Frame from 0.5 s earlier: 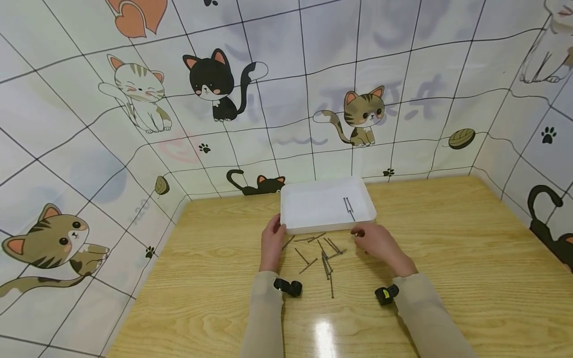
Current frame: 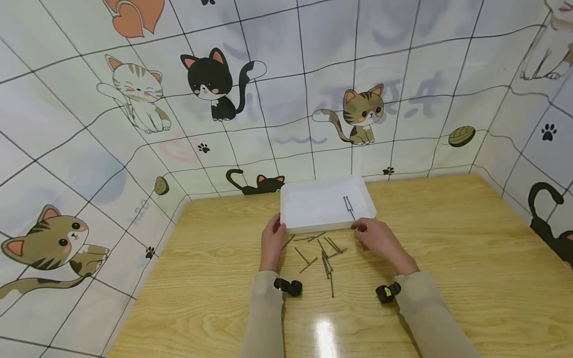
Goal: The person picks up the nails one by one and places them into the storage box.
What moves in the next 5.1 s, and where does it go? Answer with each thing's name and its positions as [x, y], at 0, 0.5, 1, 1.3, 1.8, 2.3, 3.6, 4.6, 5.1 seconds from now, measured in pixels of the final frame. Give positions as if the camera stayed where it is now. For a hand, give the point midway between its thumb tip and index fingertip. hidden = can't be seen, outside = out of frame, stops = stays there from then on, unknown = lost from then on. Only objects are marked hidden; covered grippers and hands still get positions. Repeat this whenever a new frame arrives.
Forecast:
thin gray metal nail: [355, 228] [354, 216] [354, 203] [350, 201] [348, 199] [347, 203] [345, 202] [343, 211] [343, 212]
right hand: [357, 231] [355, 216] [356, 202] [351, 200] [349, 200] [349, 205] [349, 211] [348, 216] [348, 217]

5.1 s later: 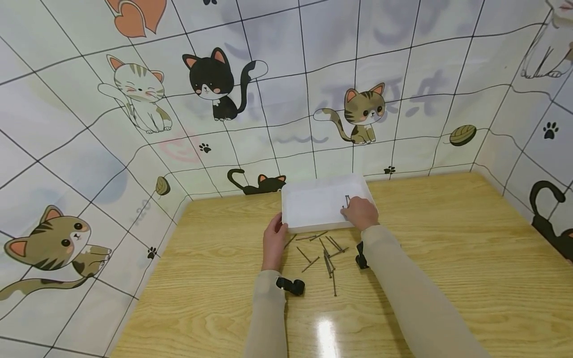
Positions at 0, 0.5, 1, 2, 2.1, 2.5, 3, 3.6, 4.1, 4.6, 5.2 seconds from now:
right hand: [350, 216] [350, 216] [350, 216] [348, 202] [349, 204] [350, 215] [348, 221] [350, 225] [346, 232] [343, 243] [342, 249]

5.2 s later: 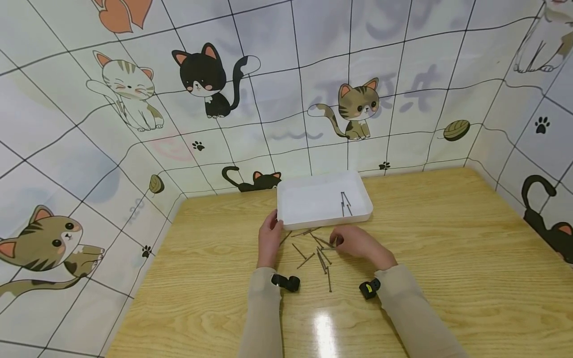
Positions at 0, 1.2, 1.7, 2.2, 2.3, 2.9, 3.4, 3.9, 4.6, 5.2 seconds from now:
thin gray metal nail: [333, 243] [336, 244] [336, 245] [335, 239] [335, 237] [340, 228] [341, 225] [348, 214] [349, 188] [341, 188]
right hand: [338, 245] [342, 246] [344, 246] [341, 238] [341, 236] [343, 227] [342, 223] [351, 212] [351, 185] [344, 186]

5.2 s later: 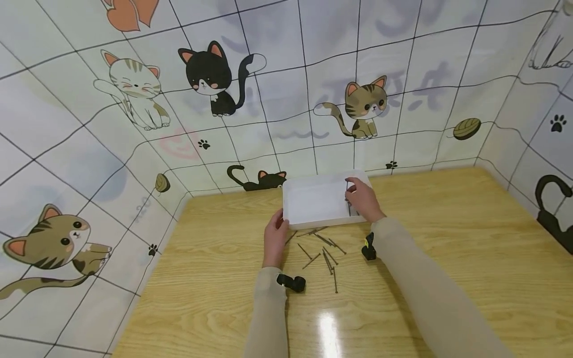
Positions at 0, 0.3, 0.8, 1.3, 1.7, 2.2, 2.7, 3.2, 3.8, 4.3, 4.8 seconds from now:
thin gray metal nail: [347, 188] [344, 195] [344, 197] [345, 198] [346, 198] [346, 198] [348, 204] stops
right hand: [350, 186] [348, 192] [347, 196] [348, 197] [348, 198] [348, 198] [347, 193] [342, 185] [342, 204] [346, 212] [343, 219]

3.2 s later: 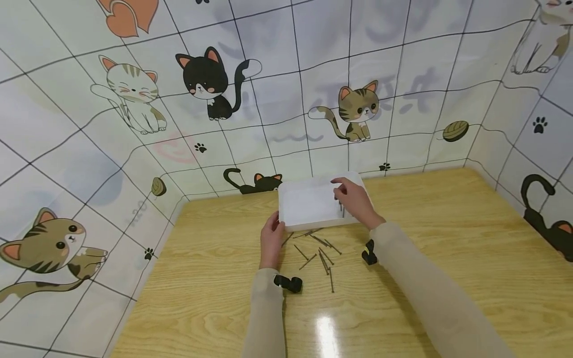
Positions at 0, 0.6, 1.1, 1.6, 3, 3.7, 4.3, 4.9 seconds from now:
right hand: [336, 186] [337, 204] [341, 212] [338, 219] [331, 249] [336, 252] [339, 246] [341, 249]

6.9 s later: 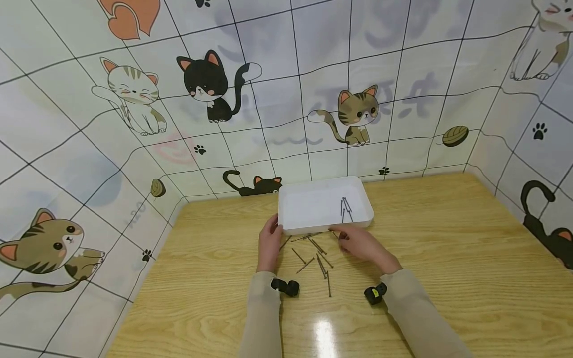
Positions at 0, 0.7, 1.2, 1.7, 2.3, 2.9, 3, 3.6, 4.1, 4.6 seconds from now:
thin gray metal nail: [338, 237] [344, 223] [353, 210] [351, 199] [336, 203] [333, 208] [333, 207] [333, 209] stops
right hand: [337, 234] [345, 223] [355, 209] [354, 198] [338, 202] [336, 204] [337, 204] [337, 212] [336, 209] [331, 204]

